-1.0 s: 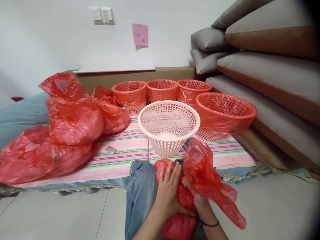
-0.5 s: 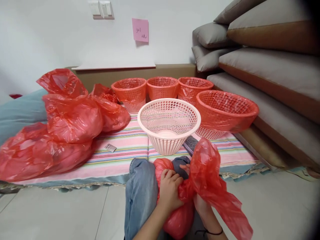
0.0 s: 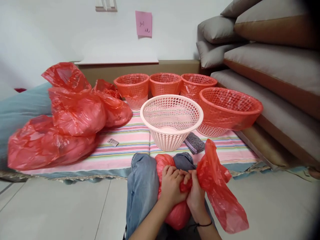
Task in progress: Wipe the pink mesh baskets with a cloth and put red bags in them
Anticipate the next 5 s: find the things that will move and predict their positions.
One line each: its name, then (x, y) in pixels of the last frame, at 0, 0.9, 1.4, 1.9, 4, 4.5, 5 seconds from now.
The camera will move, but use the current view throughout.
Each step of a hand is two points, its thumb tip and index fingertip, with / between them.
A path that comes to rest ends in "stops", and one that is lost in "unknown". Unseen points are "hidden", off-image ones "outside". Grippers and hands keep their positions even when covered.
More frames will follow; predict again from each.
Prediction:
red plastic bag with contents: (182, 192) (209, 184) (196, 91) (167, 116) hidden hidden hidden
pale pink mesh basket: (171, 121) (171, 121) (171, 121) (171, 121) (177, 132) (175, 134) (164, 133)
left hand: (186, 185)/(187, 179) (129, 166)/(131, 164) (132, 162)/(136, 161) (129, 167)/(130, 167) (166, 144)/(161, 150) (171, 150)/(165, 157) (163, 157)/(152, 157)
right hand: (194, 170)/(190, 174) (248, 160)/(250, 180) (263, 20)/(242, 63) (160, 99)/(169, 106) unknown

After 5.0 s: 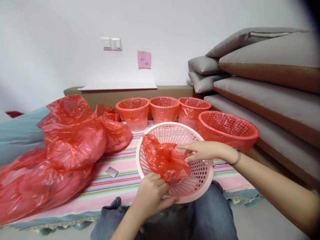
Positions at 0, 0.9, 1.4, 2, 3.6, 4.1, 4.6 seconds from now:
pale pink mesh basket: (174, 164) (150, 137) (151, 139) stops
red plastic bag with contents: (75, 144) (75, 144) (75, 144) (75, 144) (64, 136) (68, 221) (128, 195)
left hand: (178, 197)/(164, 196) (141, 143)/(140, 144) (132, 130)/(129, 132) (129, 119)/(123, 114) (25, 92)/(34, 94) outside unknown

